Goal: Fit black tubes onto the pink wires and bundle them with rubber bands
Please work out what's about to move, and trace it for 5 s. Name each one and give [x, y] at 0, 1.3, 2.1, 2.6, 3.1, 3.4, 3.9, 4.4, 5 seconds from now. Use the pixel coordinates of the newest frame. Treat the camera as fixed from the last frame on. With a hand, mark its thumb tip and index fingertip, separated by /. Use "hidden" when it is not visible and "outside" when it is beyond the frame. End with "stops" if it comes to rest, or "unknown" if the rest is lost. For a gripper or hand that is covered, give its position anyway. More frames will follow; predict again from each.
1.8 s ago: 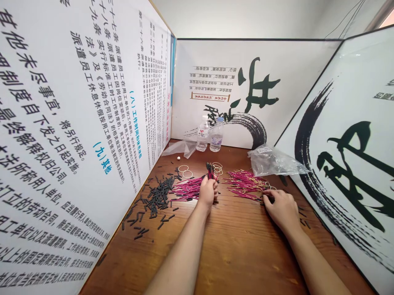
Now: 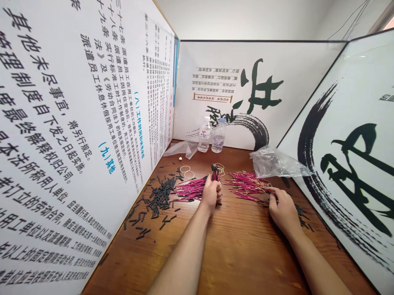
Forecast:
right hand: [271, 195]/[266, 190] [235, 173]/[228, 168] [228, 173]/[226, 173] [238, 169]/[236, 170] [235, 169]/[231, 170] [235, 166]/[232, 164] [232, 167]/[230, 164] [231, 168]/[227, 165] [234, 168]/[231, 165]

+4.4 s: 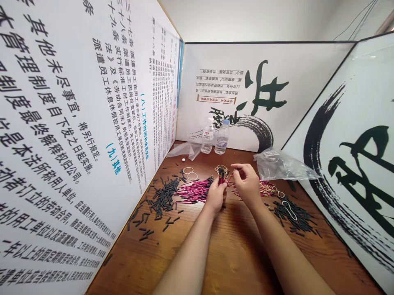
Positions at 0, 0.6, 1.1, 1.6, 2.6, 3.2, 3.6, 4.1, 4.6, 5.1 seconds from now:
right hand: [236, 170]/[231, 167] [238, 170]/[235, 167] [240, 171]/[238, 166] [239, 170]/[238, 165] [229, 170]/[233, 167] [228, 170]/[232, 167] [227, 171]/[230, 168] [229, 173]/[230, 169] [223, 175]/[222, 176] [228, 170]/[229, 173]

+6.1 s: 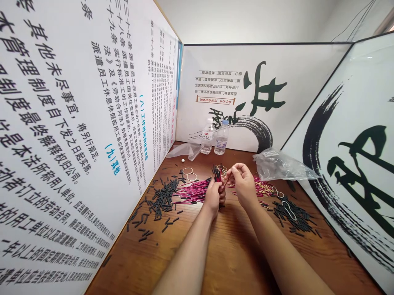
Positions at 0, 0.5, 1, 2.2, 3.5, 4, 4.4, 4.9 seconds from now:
right hand: [231, 167]/[234, 169] [229, 168]/[231, 170] [228, 169]/[230, 169] [224, 172]/[224, 173] [228, 170]/[228, 171] [225, 172]/[227, 171] [222, 173]/[223, 170] [225, 172]/[229, 171]

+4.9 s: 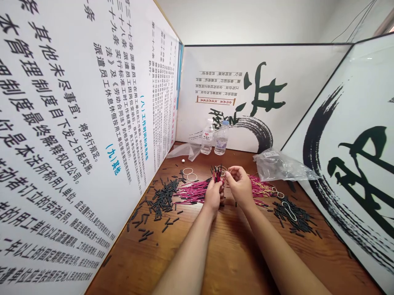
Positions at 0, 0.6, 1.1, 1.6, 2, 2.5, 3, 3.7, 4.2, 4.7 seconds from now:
right hand: [225, 172]/[229, 171] [286, 202]/[285, 203] [272, 208]/[270, 206] [244, 210]/[239, 209] [246, 208]/[241, 204] [235, 162]/[234, 161] [232, 165]/[230, 164] [222, 169]/[224, 166] [235, 163]/[235, 160] [232, 167]/[229, 167]

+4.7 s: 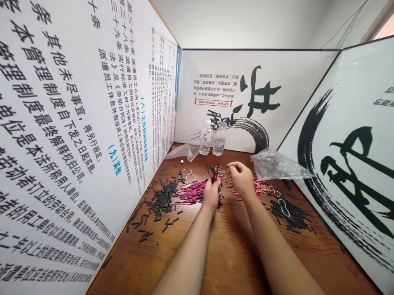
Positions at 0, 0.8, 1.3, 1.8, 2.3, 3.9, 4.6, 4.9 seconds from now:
right hand: [230, 167]/[227, 167] [228, 165]/[228, 164] [221, 168]/[221, 166] [222, 168]/[223, 166] [223, 167]/[224, 170] [220, 175]/[221, 173] [219, 175]/[221, 175] [226, 167]/[226, 167]

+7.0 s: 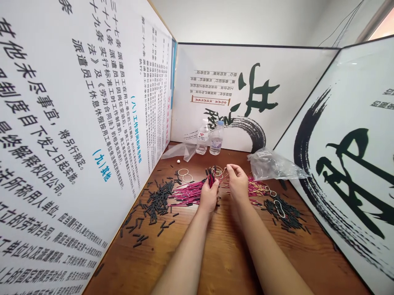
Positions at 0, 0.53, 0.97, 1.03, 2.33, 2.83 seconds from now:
right hand: [228, 165]/[227, 167] [221, 168]/[224, 166] [218, 171]/[221, 170] [218, 171]/[221, 170] [269, 210]/[270, 213] [253, 197]/[252, 203]

